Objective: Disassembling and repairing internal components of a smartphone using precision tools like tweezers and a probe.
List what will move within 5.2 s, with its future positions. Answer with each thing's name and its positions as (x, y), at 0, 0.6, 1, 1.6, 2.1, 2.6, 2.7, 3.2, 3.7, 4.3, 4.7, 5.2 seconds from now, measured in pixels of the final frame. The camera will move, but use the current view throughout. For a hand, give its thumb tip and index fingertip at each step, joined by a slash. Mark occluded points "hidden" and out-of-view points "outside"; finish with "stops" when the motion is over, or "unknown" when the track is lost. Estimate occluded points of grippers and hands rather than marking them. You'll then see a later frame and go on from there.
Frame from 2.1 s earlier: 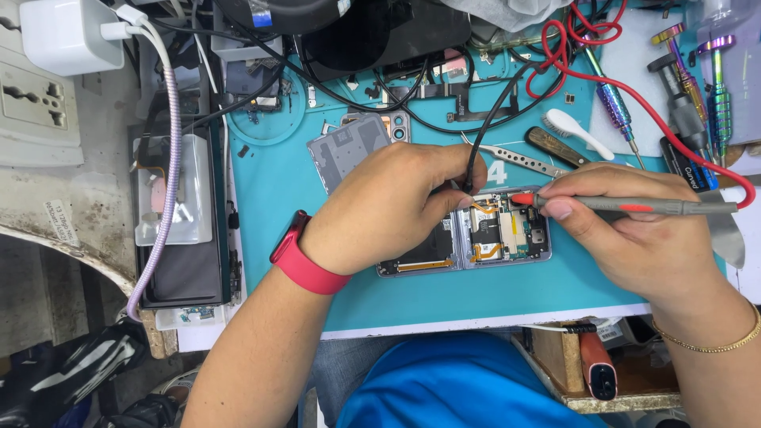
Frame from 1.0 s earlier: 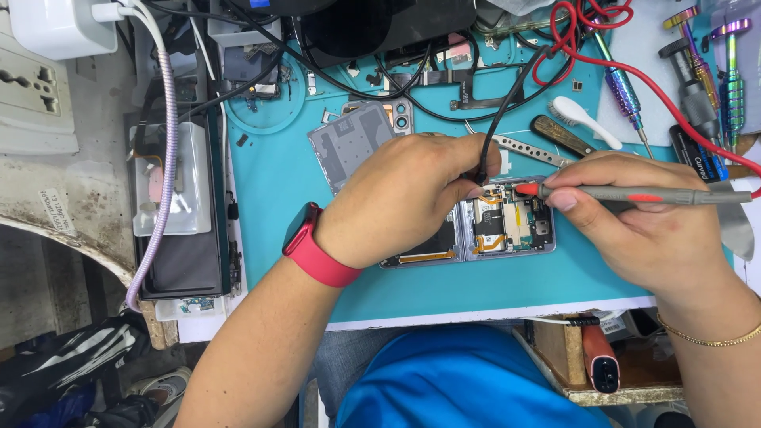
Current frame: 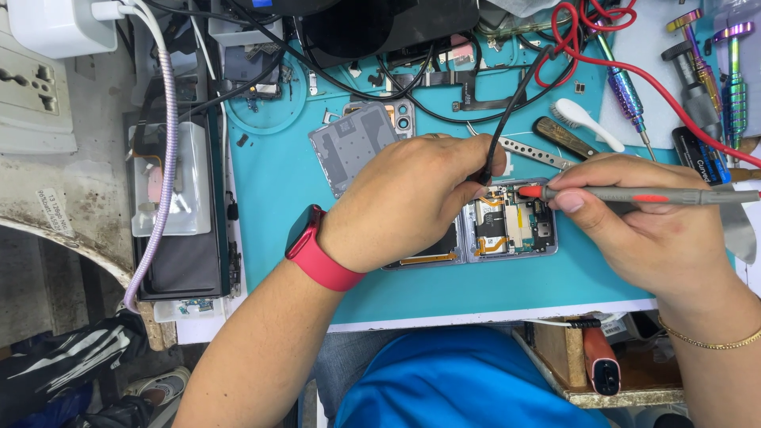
gray and red multimeter probe: (643, 195) (661, 183) (652, 187) (651, 190) (649, 190) (649, 189) (648, 189) (675, 166) (647, 174) (644, 177) stops
right hand: (561, 195)/(558, 187) (577, 183)/(571, 176) (570, 186)/(568, 180) (568, 191)/(566, 183) (565, 193)/(565, 182) (565, 193)/(565, 182) (564, 193)/(565, 181) (584, 179)/(585, 165) (570, 193)/(575, 174) (566, 197)/(575, 177) stops

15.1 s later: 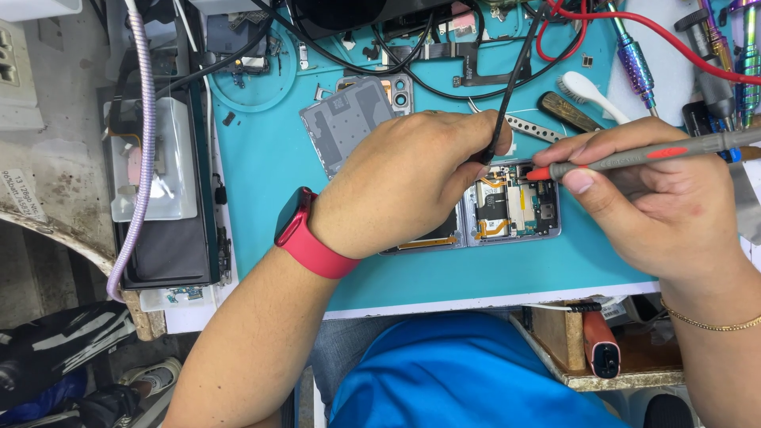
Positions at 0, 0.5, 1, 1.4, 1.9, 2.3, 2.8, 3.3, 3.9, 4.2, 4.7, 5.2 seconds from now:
gray and red multimeter probe: (660, 152) (660, 152) (659, 153) (660, 151) (661, 151) (657, 149) (660, 149) (657, 150) (662, 144) (651, 147) (674, 144) (656, 157)
right hand: (574, 176)/(585, 160) (573, 175)/(584, 159) (572, 177)/(580, 160) (574, 176)/(583, 159) (574, 176)/(582, 159) (573, 174)/(580, 156) (574, 174)/(581, 158) (573, 170)/(578, 154) (577, 171)/(584, 151) (572, 169)/(576, 152) (580, 164)/(593, 145) (583, 156)/(595, 145)

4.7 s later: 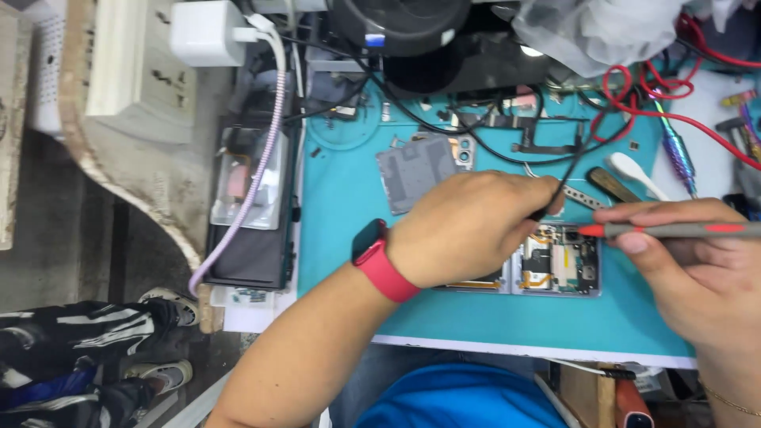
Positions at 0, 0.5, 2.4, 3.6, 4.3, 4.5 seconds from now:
gray and red multimeter probe: (713, 229) (696, 238) hidden (749, 247) (718, 293) (713, 298)

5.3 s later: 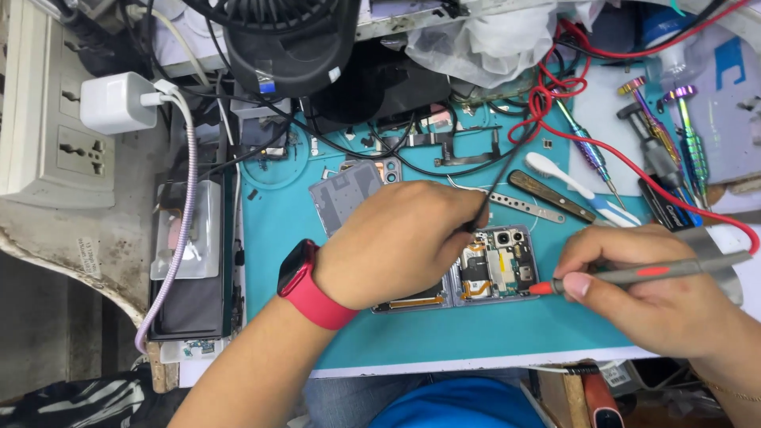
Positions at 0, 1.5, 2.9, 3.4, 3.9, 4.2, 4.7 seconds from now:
gray and red multimeter probe: (644, 273) (639, 273) (635, 289) (638, 288) (637, 288) (678, 258) (646, 279)
right hand: (565, 274)/(564, 280) (557, 284)/(559, 279) (548, 295)/(549, 289) (548, 295)/(549, 287) (549, 293)/(552, 287) (585, 262)/(613, 256) (558, 280)/(584, 284)

